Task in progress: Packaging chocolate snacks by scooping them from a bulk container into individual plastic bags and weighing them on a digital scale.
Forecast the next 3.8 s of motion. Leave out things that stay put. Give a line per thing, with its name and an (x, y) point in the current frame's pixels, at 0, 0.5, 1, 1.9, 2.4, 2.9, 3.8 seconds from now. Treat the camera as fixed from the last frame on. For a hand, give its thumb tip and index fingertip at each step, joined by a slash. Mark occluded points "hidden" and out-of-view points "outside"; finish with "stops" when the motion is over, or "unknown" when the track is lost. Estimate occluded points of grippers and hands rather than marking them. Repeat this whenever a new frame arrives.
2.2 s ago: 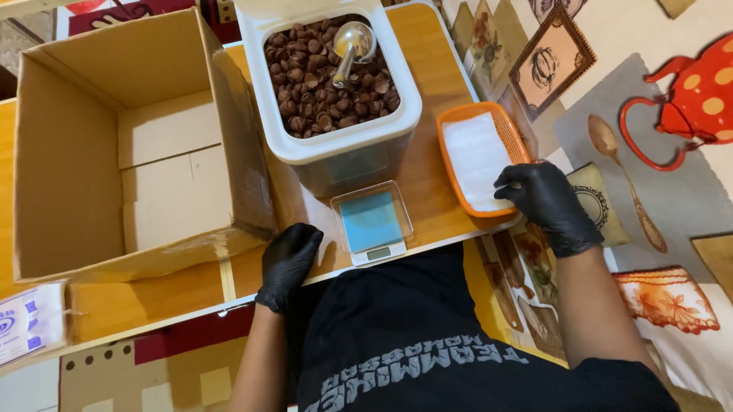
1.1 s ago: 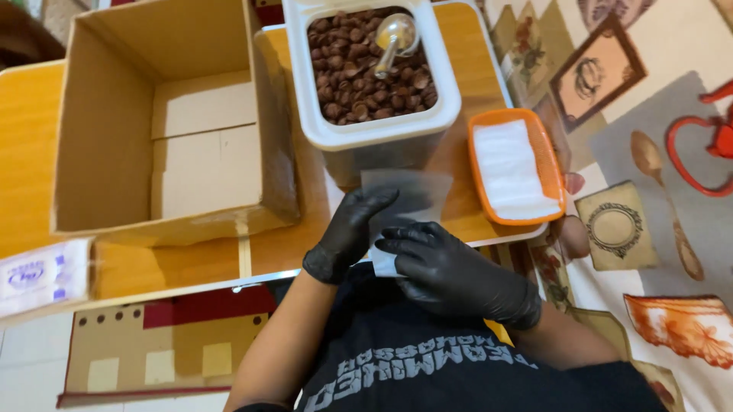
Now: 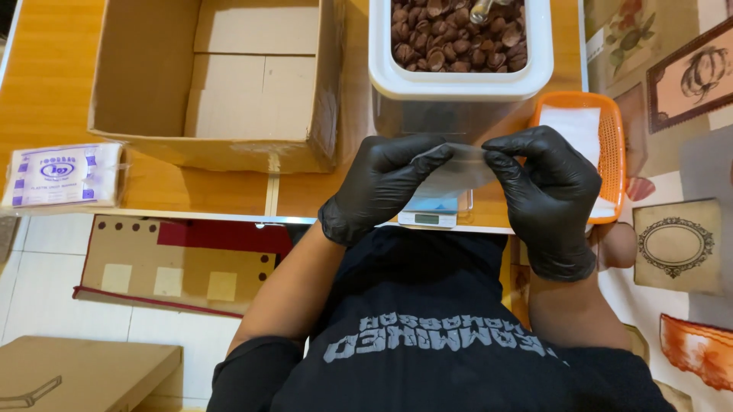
translucent plastic bag: (454, 174) (441, 176) (394, 248) (417, 63) (434, 21) (439, 12) (429, 5)
metal scoop: (488, 7) (488, 7) (488, 7) outside outside outside outside
left hand: (445, 156)/(459, 146) (447, 155)/(446, 158) (396, 229)/(387, 246) (388, 42)/(419, 27) (419, 23)/(431, 20) (417, 10)/(431, 8) (410, 10)/(428, 4)
right hand: (489, 148)/(495, 150) (471, 153)/(482, 143) (524, 35)/outside outside outside outside outside

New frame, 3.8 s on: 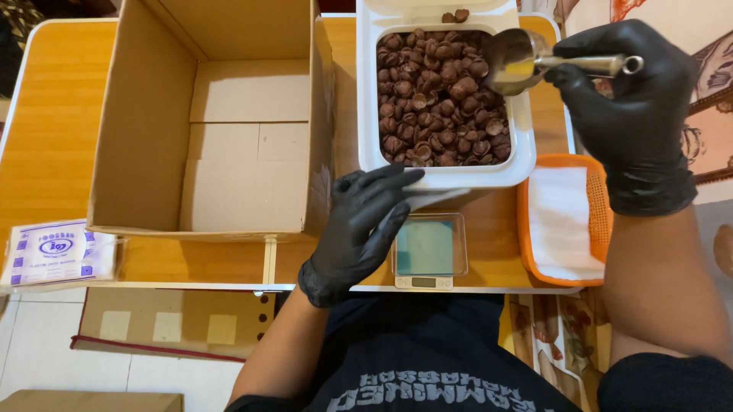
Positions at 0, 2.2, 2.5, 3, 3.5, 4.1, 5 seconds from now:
translucent plastic bag: (421, 199) (423, 208) (426, 209) (420, 205) (411, 202) (414, 221) (425, 260)
metal scoop: (522, 62) (487, 13) (489, 27) (493, 41) (585, 122) (514, 220) (521, 220)
left hand: (404, 207)/(421, 193) (402, 211)/(412, 212) (403, 210)/(417, 202) (401, 206)/(410, 192) (409, 204)/(391, 195) (430, 254)/(408, 199) (413, 237)/(396, 240)
right hand: (554, 57)/(565, 48) (511, 21)/(498, 19) (516, 15)/(506, 14) (526, 35)/(521, 21) (504, 171)/(487, 158) (451, 228)/(449, 210) (458, 234)/(460, 217)

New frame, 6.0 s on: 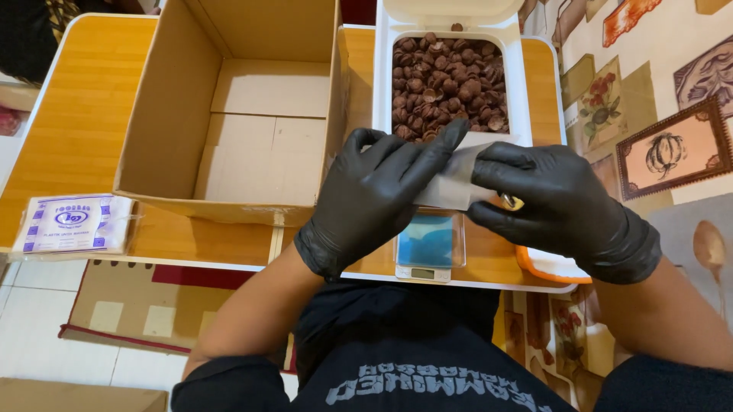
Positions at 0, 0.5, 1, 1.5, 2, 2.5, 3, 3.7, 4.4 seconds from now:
translucent plastic bag: (456, 177) (433, 131) (429, 171) (442, 178) (434, 183) (396, 163) (410, 140) (407, 113) (406, 117)
metal scoop: (512, 201) (550, 176) (529, 203) (548, 217) (640, 165) (535, 70) (515, 83) (491, 79) (482, 85)
left hand: (404, 156)/(460, 126) (322, 129)/(344, 131) (398, 234)/(426, 74) (435, 233)/(449, 138) (412, 222)/(429, 143) (397, 203)/(389, 132) (401, 180)/(395, 105) (395, 154)/(390, 105) (394, 155)/(389, 109)
right hand: (469, 196)/(477, 189) (500, 181)/(483, 164) (484, 189)/(473, 181) (493, 206)/(486, 186) (472, 245)/(476, 156) (593, 28)/(598, 42) (574, 96)/(568, 84) (523, 104)/(522, 99) (519, 107)/(512, 104)

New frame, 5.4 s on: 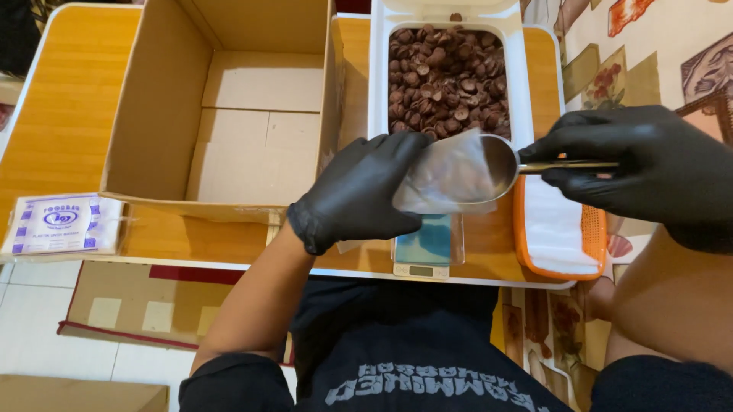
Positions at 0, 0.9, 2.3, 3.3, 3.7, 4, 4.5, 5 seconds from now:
translucent plastic bag: (438, 177) (466, 193) (453, 188) (393, 152) (387, 150) (390, 149) (391, 147) (390, 139)
metal scoop: (475, 169) (466, 195) (455, 192) (525, 25) (478, 35) (493, 54) (491, 50) (490, 59)
left hand: (419, 216)/(428, 153) (379, 172)/(389, 157) (383, 168)/(417, 174) (338, 178)/(351, 173) (341, 176)/(347, 181) (341, 172)/(352, 166) (341, 169)/(355, 155) (339, 166)/(357, 150)
right hand: (558, 181)/(529, 156) (559, 215)/(545, 187) (544, 191)/(554, 191) (596, 43)/(584, 16) (542, 51)/(499, 43) (549, 71)/(522, 61) (543, 52)/(520, 37) (556, 52)/(537, 35)

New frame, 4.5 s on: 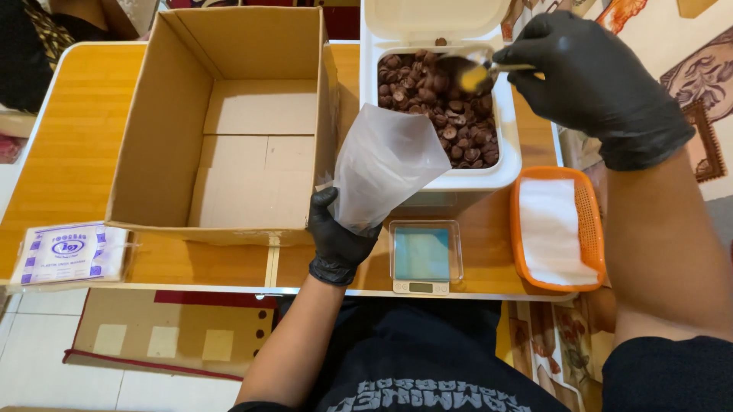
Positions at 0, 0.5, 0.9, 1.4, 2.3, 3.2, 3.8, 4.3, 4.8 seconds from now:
translucent plastic bag: (383, 166) (380, 159) (385, 159) (375, 159) (372, 158) (374, 156) stops
metal scoop: (470, 73) (469, 81) (469, 78) (472, 80) (469, 95) (463, 97) (454, 89) stops
right hand: (518, 73)/(496, 60) (531, 72)/(512, 57) (520, 83)/(509, 72) (527, 65)/(500, 60) (518, 103)/(499, 93) (510, 97)/(493, 97) (494, 97)/(497, 98) (496, 102)/(477, 89) (506, 107)/(494, 93)

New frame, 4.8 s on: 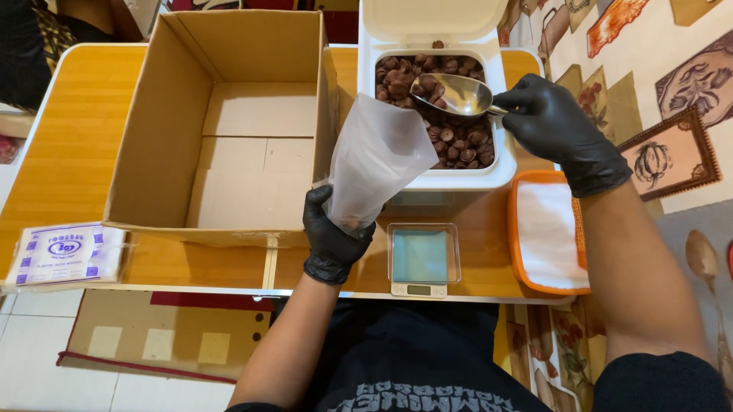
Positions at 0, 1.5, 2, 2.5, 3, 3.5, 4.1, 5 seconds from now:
translucent plastic bag: (374, 158) (445, 214) (379, 221) (378, 209) (376, 208) (379, 206) (383, 203) (386, 203)
metal scoop: (456, 96) (478, 204) (503, 132) (428, 120) (467, 71) (441, 57) (423, 66) (471, 66)
left hand: (330, 189)/(349, 175) (382, 214)/(409, 215) (335, 229)/(357, 222) (325, 208)/(355, 184) (329, 206)/(362, 176) (314, 198)/(338, 177) (309, 197)/(332, 179) (311, 204)/(332, 188)
right hand: (505, 117)/(493, 103) (602, 203)/(535, 173) (587, 132)/(549, 119) (480, 114)/(476, 107) (544, 73)/(517, 70) (489, 57)/(497, 51) (464, 60)/(467, 58) unknown

